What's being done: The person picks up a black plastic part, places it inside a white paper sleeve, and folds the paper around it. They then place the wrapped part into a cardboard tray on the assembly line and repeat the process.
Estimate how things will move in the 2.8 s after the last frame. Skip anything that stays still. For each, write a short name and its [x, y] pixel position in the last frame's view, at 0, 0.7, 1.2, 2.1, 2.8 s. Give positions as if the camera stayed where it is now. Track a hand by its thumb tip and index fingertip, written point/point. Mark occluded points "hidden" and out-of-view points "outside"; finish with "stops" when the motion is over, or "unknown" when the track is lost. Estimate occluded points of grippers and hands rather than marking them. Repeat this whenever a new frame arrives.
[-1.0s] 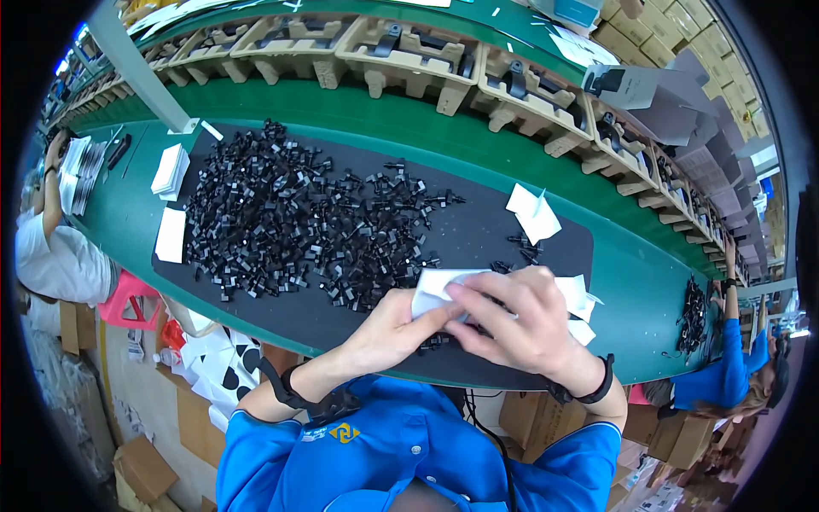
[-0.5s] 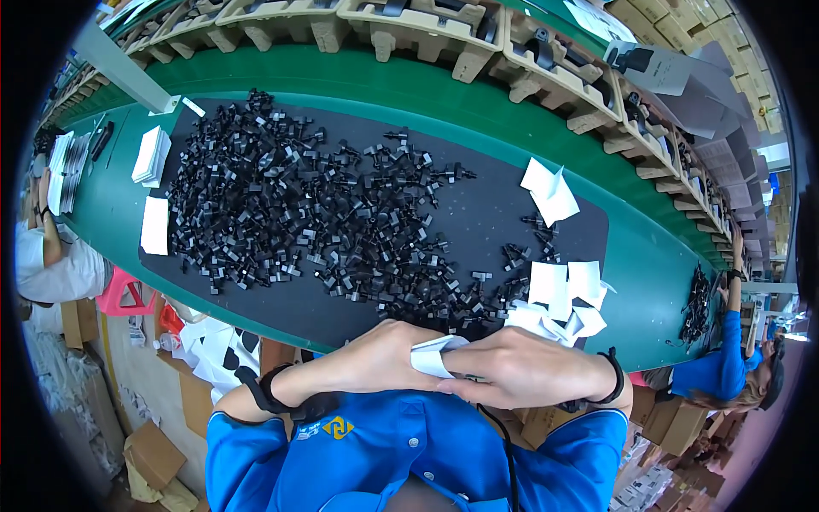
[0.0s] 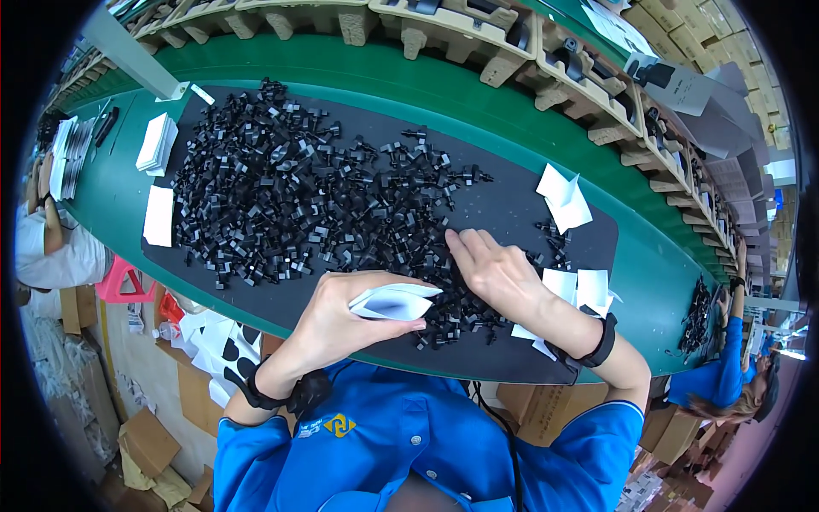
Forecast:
white paper sleeve: [394, 303] [438, 332] [437, 311] [449, 315] [632, 120]
small stack of white paper sleeves: hidden hidden [391, 301] [413, 310] [349, 190]
left hand: [420, 325]/[424, 288] [442, 335]/[476, 278] [436, 326]/[399, 210] [457, 320]/[460, 253] [371, 187]/[372, 180]
right hand: [471, 259]/[453, 236] [477, 360]/[451, 330] [464, 325]/[473, 297] [492, 330]/[493, 314] [633, 123]/[643, 126]

